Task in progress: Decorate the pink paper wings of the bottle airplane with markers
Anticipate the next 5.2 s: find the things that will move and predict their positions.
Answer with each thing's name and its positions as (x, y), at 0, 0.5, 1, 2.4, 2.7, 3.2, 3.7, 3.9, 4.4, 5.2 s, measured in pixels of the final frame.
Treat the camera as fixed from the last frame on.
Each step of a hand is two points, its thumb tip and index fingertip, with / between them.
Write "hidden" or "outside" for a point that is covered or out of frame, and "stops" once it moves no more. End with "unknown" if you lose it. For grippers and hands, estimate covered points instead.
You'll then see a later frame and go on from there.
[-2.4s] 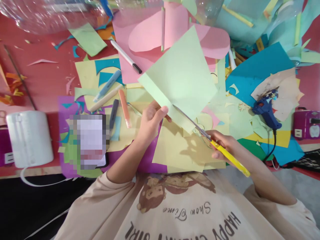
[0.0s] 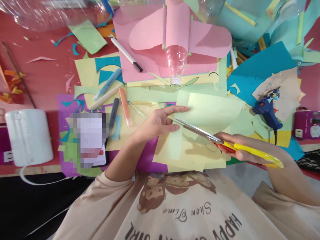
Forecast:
scissors with yellow and red handles: (224, 143) (225, 140) (224, 139) (229, 125) (236, 117) (233, 111) stops
light green paper sheet: (207, 115) (210, 117) (210, 117) (199, 110) stops
light green paper strip: hidden hidden hidden (172, 117) (173, 121) (178, 129) (176, 126) hidden hidden hidden
bottle airplane with pink wings: (178, 31) (178, 31) (178, 31) (178, 31) (178, 31) (178, 31) (178, 31) (174, 27) (188, 27) (202, 50)
left hand: (181, 128)/(189, 111) (182, 129)/(186, 113) (180, 133)/(190, 113) (166, 109)/(173, 95) (166, 111)/(178, 101) (169, 116)/(183, 111) (169, 114)/(179, 98) (169, 111)/(173, 95) (170, 107)/(174, 101) (162, 105)/(168, 101)
right hand: (234, 157)/(215, 149) (230, 153)/(216, 145) (229, 152)/(210, 141) (225, 132)/(227, 126) (230, 121)/(234, 115) (238, 113)/(241, 106) (193, 83)/(187, 77) (200, 68)/(195, 73) (251, 49)/(245, 52) (250, 77)/(261, 69)

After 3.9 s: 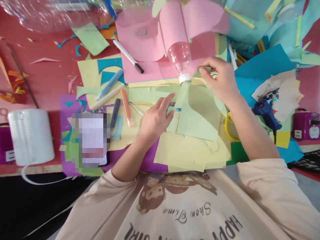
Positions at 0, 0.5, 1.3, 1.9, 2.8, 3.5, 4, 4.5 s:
bottle airplane with pink wings: (175, 30) (188, 30) (203, 53) (197, 78) (197, 89) stops
dark blue hot glue gun: (266, 113) (266, 113) (266, 113) (266, 113) (266, 113) (270, 107) (281, 109) (294, 114)
left hand: (170, 112)/(174, 96) (171, 107)/(175, 102) (162, 106)/(168, 102) (164, 105)/(168, 101) (165, 102)/(164, 85) stops
right hand: (200, 70)/(196, 74) (250, 52)/(244, 54) (250, 78)/(260, 71) (248, 80)/(252, 74) (255, 96)/(256, 84) (259, 116)/(269, 109) (271, 116)/(268, 116) (284, 122)/(282, 121)

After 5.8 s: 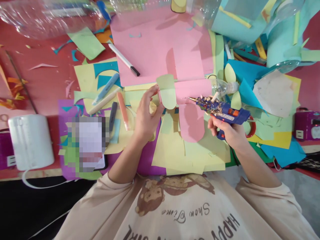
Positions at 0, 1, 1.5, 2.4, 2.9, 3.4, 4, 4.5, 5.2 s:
bottle airplane with pink wings: (193, 91) (193, 91) (193, 91) (193, 91) (190, 91) (188, 89) stops
dark blue hot glue gun: (225, 112) (243, 112) (228, 112) (236, 113) (255, 110) (271, 108) stops
left hand: (164, 105)/(159, 88) (164, 104)/(159, 88) (165, 104)/(159, 88) (164, 104)/(159, 88) (160, 102)/(154, 84) (157, 101)/(151, 82) (157, 101)/(151, 81) (156, 101)/(151, 82) (167, 109)/(168, 96)
right hand: (212, 120)/(212, 128) (229, 120)/(232, 127) (215, 121)/(215, 130) (224, 120)/(221, 126) unknown

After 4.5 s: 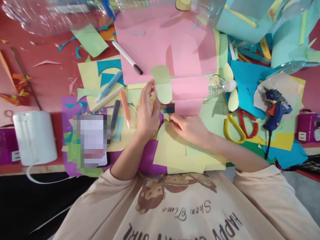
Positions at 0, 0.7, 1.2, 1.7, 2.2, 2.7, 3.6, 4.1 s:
light green paper strip: hidden (191, 93) (191, 93) (189, 93) (188, 94) (187, 96) stops
left hand: (159, 100)/(155, 80) (170, 108)/(171, 95) (172, 111)/(179, 96) (169, 110)/(180, 96) (177, 101)/(154, 72) (177, 96)/(150, 63) (181, 106)/(149, 68) (181, 103)/(149, 67)
right hand: (172, 122)/(171, 122) (206, 93)/(212, 100) (201, 94)/(208, 100) (208, 90)/(211, 75) (200, 94)/(200, 81) (200, 93)/(200, 81) (187, 99)/(200, 87) (187, 99)/(200, 85)

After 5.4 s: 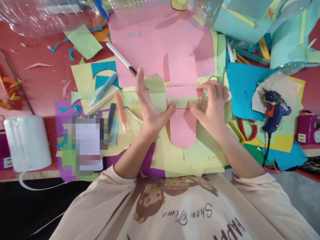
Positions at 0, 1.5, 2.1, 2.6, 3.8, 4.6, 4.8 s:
light green paper strip: (183, 103) (189, 88) (188, 85) (188, 75) stops
bottle airplane with pink wings: (184, 95) (190, 81) (189, 78) (190, 73) stops
light blue marker: (104, 89) (104, 89) (89, 57) (190, 109) (194, 108) stops
left hand: (179, 108)/(142, 72) (94, 92)/(80, 69) (95, 77)/(91, 67) (183, 115)/(185, 106) (182, 114)/(180, 113) (185, 116)/(184, 112) (186, 116)/(185, 112)
right hand: (194, 103)/(196, 91) (209, 96)/(207, 74) (208, 94)/(209, 72) (191, 116)/(186, 102) (195, 104)/(189, 112) (195, 106)/(192, 114) (195, 106)/(193, 115)

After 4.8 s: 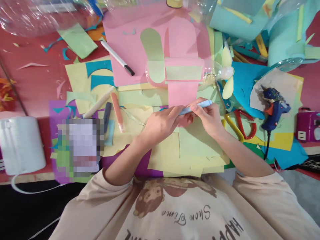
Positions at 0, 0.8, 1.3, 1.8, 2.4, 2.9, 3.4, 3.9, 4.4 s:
light green paper strip: (184, 73) (184, 73) (185, 83) hidden hidden hidden hidden hidden hidden
bottle airplane with pink wings: (185, 69) (185, 69) (185, 76) (185, 82) (185, 85) (186, 87) stops
light blue marker: (193, 107) (207, 98) (212, 98) (208, 103) (202, 108) (194, 114) (192, 115) (201, 113) (208, 112)
left hand: (183, 115)/(182, 111) (143, 93)/(150, 88) (170, 111)/(175, 96) (168, 115)/(176, 104) (173, 122)/(175, 107) stops
right hand: (191, 104)/(190, 113) (225, 79)/(207, 97) (224, 80)/(206, 95) (218, 83)/(199, 102) (193, 103)/(191, 109) (183, 114)/(181, 115) (181, 116)/(181, 118) (189, 113)/(189, 117) (195, 111)/(199, 117)

